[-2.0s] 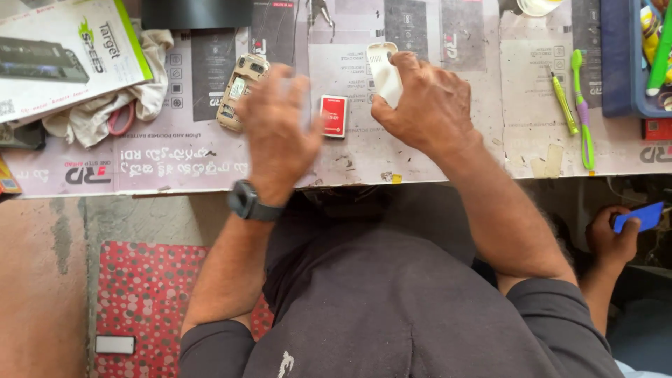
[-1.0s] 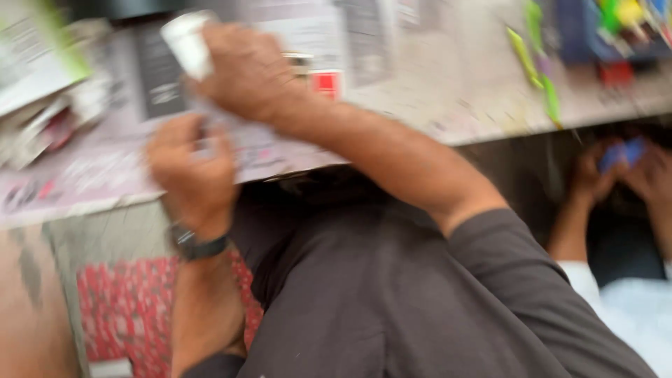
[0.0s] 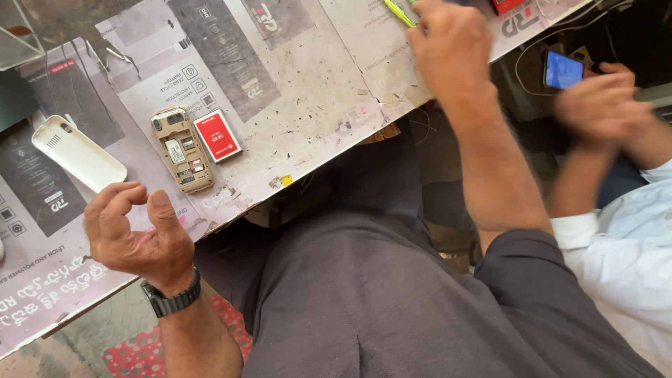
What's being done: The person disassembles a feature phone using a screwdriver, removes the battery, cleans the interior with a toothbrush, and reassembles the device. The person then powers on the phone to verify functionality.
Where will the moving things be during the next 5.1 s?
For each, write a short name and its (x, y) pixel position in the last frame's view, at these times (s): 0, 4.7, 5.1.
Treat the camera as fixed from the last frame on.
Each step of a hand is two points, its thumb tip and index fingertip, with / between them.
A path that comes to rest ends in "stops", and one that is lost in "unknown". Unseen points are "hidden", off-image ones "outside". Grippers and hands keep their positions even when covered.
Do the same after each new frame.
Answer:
green and purple toothbrush: (418, 6) outside outside
right hand: (411, 30)/(417, 9) outside (449, 14)/outside

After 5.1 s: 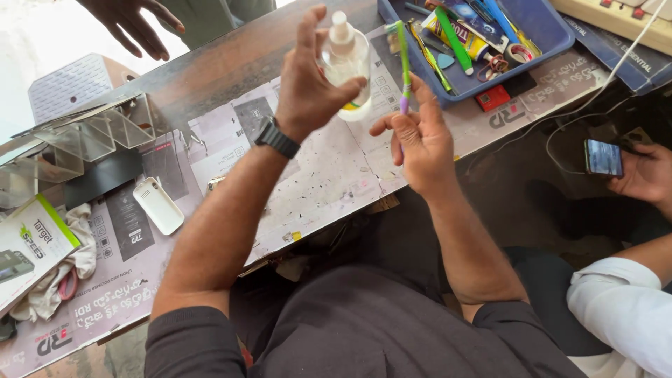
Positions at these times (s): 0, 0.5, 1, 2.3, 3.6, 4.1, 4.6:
gold feature phone body: (215, 187) (215, 187) (215, 187) (215, 187) (203, 213) (209, 211) (209, 209)
green and purple toothbrush: (405, 92) (394, 117) (384, 132) (365, 162) (282, 225) (286, 226) (289, 225)
clear spray bottle: (346, 68) (356, 100) (357, 106) (337, 131) stops
left hand: (360, 78)/(323, 10) (365, 90)/(351, 49) (360, 87)/(358, 68) (230, 165)/(211, 164) (198, 200)/(231, 184) (194, 207)/(238, 180) (192, 206)/(238, 181)
right hand: (397, 117)/(405, 80) (387, 139)/(400, 99) (380, 151)/(389, 109) (358, 181)/(356, 147) (311, 230)/(273, 218) (309, 233)/(276, 219) (312, 231)/(282, 220)

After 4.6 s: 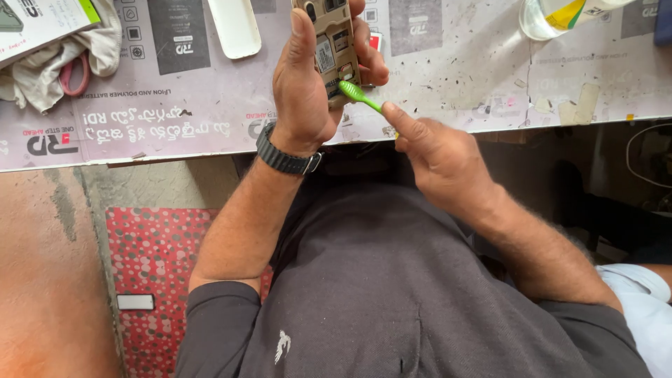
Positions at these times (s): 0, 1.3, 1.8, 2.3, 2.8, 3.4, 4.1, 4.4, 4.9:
gold feature phone body: (333, 47) (347, 53) (342, 55) (323, 55) (289, 46) (297, 63) (297, 63) (297, 63) (309, 47)
red phone battery: (375, 43) (375, 43) (375, 43) (375, 43) (380, 48) (373, 62) (372, 71) (362, 74) (397, 61)
green and purple toothbrush: (388, 113) (402, 111) (406, 105) (411, 89) (407, 17) (468, 68) (444, 60) (434, 71) (486, 41)
left hand: (288, 26)/(359, 15) (314, 41)/(374, 24) (298, 30)/(365, 20) (282, 18)/(336, 17) (316, 42)/outside (385, 63)/(394, 40) (383, 66)/(398, 55) (387, 65)/(401, 52) (362, 86)/(347, 20)
right hand: (411, 133)/(389, 104) (419, 133)/(397, 100) (425, 117)/(395, 99) (431, 105)/(412, 71) (377, 79)/(393, 15) (451, 90)/(459, 54) (432, 66)/(437, 34) (427, 74)/(430, 43) (479, 64)/(493, 22)

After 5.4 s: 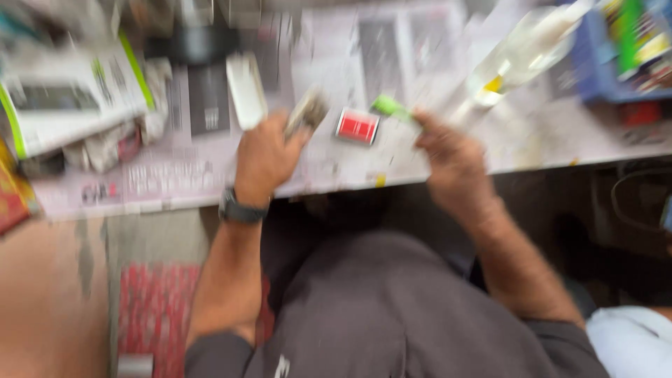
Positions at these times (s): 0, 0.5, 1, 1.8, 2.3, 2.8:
gold feature phone body: (306, 113) (307, 114) (321, 122) (336, 139) (334, 128) (319, 131)
green and purple toothbrush: (419, 121) (371, 143) (390, 126) (393, 107) (396, 109) (398, 127)
left hand: (307, 133)/(290, 131) (287, 107)/(329, 94) (300, 112)/(339, 111) (344, 137)/(353, 95) (344, 139)/(346, 93) (294, 103)/(326, 104)
right hand: (420, 144)/(413, 114) (385, 153)/(361, 137) (394, 136)/(379, 120) (407, 125)/(387, 100) (415, 139)/(391, 110) (402, 145)/(391, 119)

